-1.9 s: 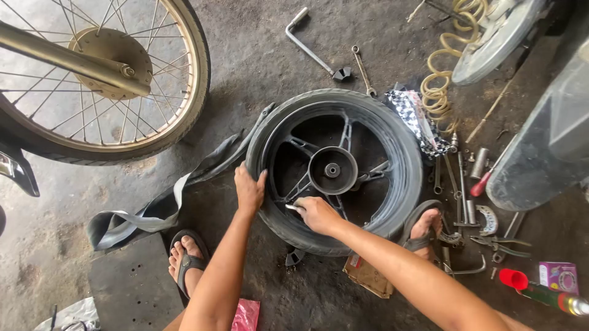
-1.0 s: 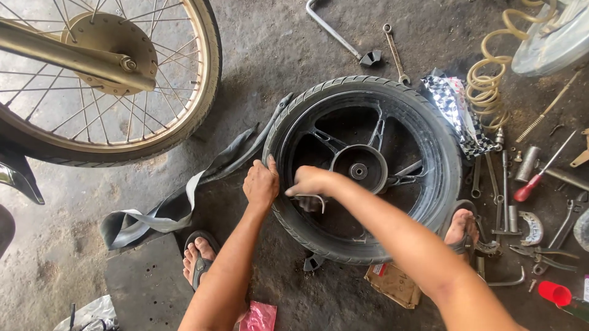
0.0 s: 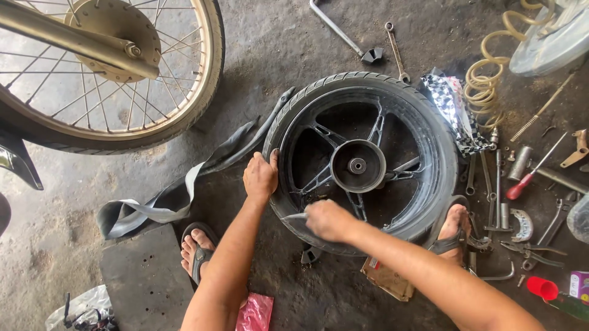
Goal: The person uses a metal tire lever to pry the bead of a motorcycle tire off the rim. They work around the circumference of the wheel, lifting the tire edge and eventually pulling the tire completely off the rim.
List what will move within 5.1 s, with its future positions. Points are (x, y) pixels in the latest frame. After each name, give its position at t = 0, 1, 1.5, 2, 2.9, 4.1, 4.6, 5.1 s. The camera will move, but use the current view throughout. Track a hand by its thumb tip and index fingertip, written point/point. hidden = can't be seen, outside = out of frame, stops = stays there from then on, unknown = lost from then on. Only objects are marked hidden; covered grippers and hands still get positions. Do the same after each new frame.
metal tire lever: (299, 216) (305, 216) (302, 229) (329, 215) (323, 236) (323, 181) (310, 110) (310, 118)
left hand: (276, 151)/(262, 163) (277, 151)/(264, 163) (312, 184)/(308, 171) (310, 193)/(307, 183) (311, 192)/(304, 185) (306, 197)/(306, 185) (272, 103)/(267, 126) (295, 93)/(282, 112)
right hand: (309, 221)/(314, 219) (306, 214)/(309, 221) (303, 239)/(309, 239) (334, 217)/(327, 214) (320, 235)/(326, 242) (330, 187)/(336, 183) (314, 119)/(320, 126) (315, 126)/(321, 132)

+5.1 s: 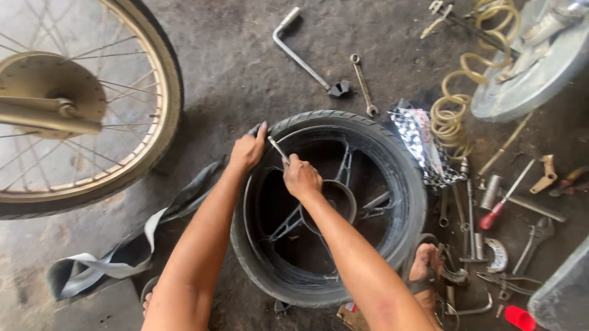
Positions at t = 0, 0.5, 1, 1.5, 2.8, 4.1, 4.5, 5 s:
motorcycle alloy wheel with black tire: (329, 208) (320, 201) (318, 191) (323, 194) stops
metal tire lever: (280, 151) (301, 141) (303, 226) (276, 246) (273, 232) (245, 250) (257, 260) (277, 247)
left hand: (263, 125)/(252, 142) (254, 175)/(225, 165) (257, 231)/(215, 220) (249, 189)/(225, 156) (232, 182)/(224, 195) stops
right hand: (285, 160)/(292, 164) (295, 146)/(294, 154) (301, 233)/(298, 239) (273, 254)/(277, 256) (267, 237)/(274, 241) (238, 256)/(237, 262) (269, 272)/(272, 260) (281, 251)/(276, 244)

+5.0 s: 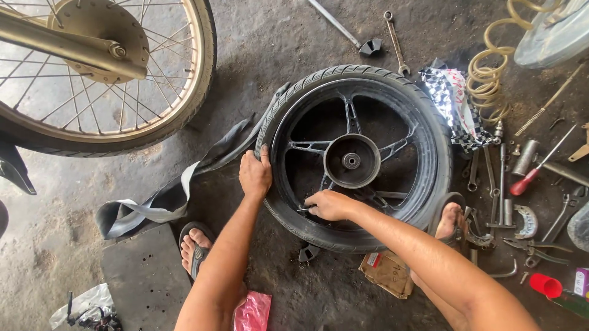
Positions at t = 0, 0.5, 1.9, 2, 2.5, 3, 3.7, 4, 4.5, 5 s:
motorcycle alloy wheel with black tire: (352, 160) (351, 160) (356, 166) (354, 166) (351, 164) (354, 162) (339, 159) (353, 163) stops
metal tire lever: (306, 209) (312, 207) (281, 230) (288, 237) (354, 205) (407, 163) (359, 189) (343, 202) (325, 213) (312, 215)
left hand: (264, 147)/(256, 159) (265, 148)/(255, 159) (300, 206)/(291, 198) (298, 208)/(290, 200) (296, 203)/(287, 197) (296, 202)/(289, 196) (270, 160)/(244, 139) (315, 206)/(318, 192) (294, 241)/(310, 209) (288, 136)/(264, 130)
right hand: (311, 212)/(305, 207) (303, 208)/(315, 213) (265, 239)/(268, 248) (281, 237)/(285, 246) (367, 221)/(369, 214) (404, 160)/(415, 164) (360, 194)/(363, 191) (343, 210)/(347, 204) (327, 219)/(321, 212) (316, 220)/(312, 217)

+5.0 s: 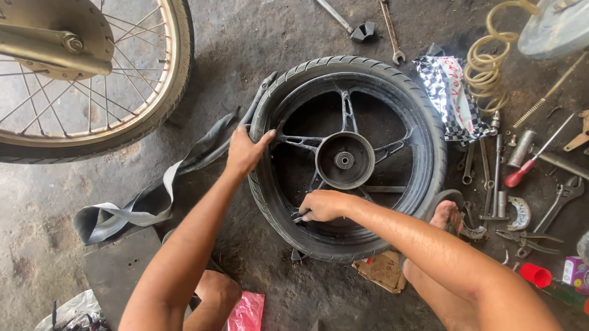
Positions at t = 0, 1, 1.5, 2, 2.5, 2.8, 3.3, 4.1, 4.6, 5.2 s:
metal tire lever: (300, 216) (288, 244) (281, 233) (276, 228) (276, 231) (279, 228) (287, 233) (290, 220) (292, 212) (283, 201)
left hand: (273, 133)/(247, 126) (268, 138)/(244, 145) (270, 139)/(246, 146) (243, 209)/(234, 209) (369, 225)/(352, 214) (372, 232)/(352, 228) (371, 230)/(355, 230) (367, 237)/(360, 221) (339, 228)/(323, 210) (340, 229)/(326, 210)
right hand: (305, 221)/(301, 218) (282, 238)/(287, 238) (269, 236)/(271, 241) (261, 228)/(262, 235) (268, 223)/(268, 229) (248, 228)/(250, 236) (280, 243)/(284, 252) (285, 209)/(279, 204) (300, 205)/(302, 205) (283, 206)/(278, 204)

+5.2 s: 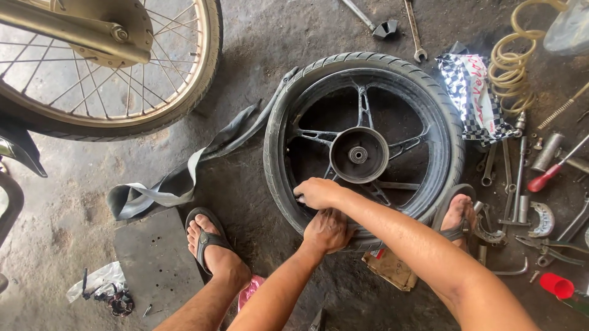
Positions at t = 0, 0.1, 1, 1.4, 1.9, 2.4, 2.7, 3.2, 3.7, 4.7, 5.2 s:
metal tire lever: (300, 196) (300, 199) (297, 232) (256, 222) (261, 188) (243, 204) (286, 180) (298, 164) (312, 195) (300, 186) (307, 188)
left hand: (355, 228)/(342, 208) (354, 226)/(344, 208) (354, 229)/(346, 224) (350, 230)/(353, 216) (343, 230)/(343, 219) (336, 225)/(337, 206) (342, 226)/(338, 206) (345, 232)/(340, 211) (344, 232)/(336, 211) (346, 232)/(335, 213) (347, 235)/(335, 220)
right hand: (300, 201)/(295, 199) (301, 201)/(299, 200) (291, 233)/(286, 232) (251, 218)/(256, 218) (249, 185)/(252, 189) (250, 206)/(249, 201) (268, 181)/(268, 186) (292, 129)/(290, 134) (306, 199)/(317, 196) (299, 187)/(292, 182) (325, 204)/(301, 188)

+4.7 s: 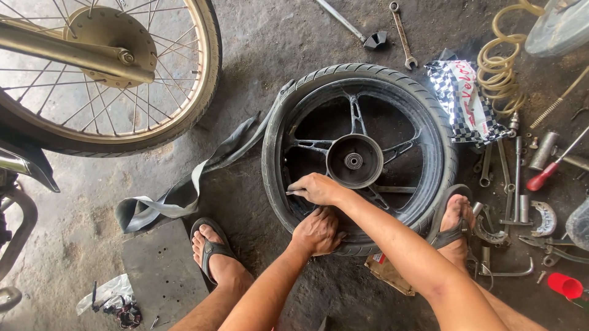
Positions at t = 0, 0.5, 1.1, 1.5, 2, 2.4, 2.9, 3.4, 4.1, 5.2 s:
metal tire lever: (296, 192) (302, 194) (273, 217) (237, 198) (237, 179) (259, 160) (307, 152) (286, 171) (290, 170) (291, 176)
left hand: (344, 236)/(332, 217) (345, 238)/(332, 225) (345, 238)/(334, 225) (338, 239)/(338, 221) (319, 221)/(315, 210) (324, 226)/(325, 204) (323, 223)/(316, 198) (322, 221)/(314, 205) (322, 218)/(316, 200) (325, 225)/(317, 207)
right hand: (295, 193)/(289, 188) (321, 208)/(297, 193) (267, 220)/(265, 214) (228, 198)/(239, 198) (226, 179)/(238, 182) (244, 154)/(249, 163) (298, 133)/(296, 144) (290, 194)/(292, 181) (293, 172)/(289, 165) (304, 182)/(288, 176)

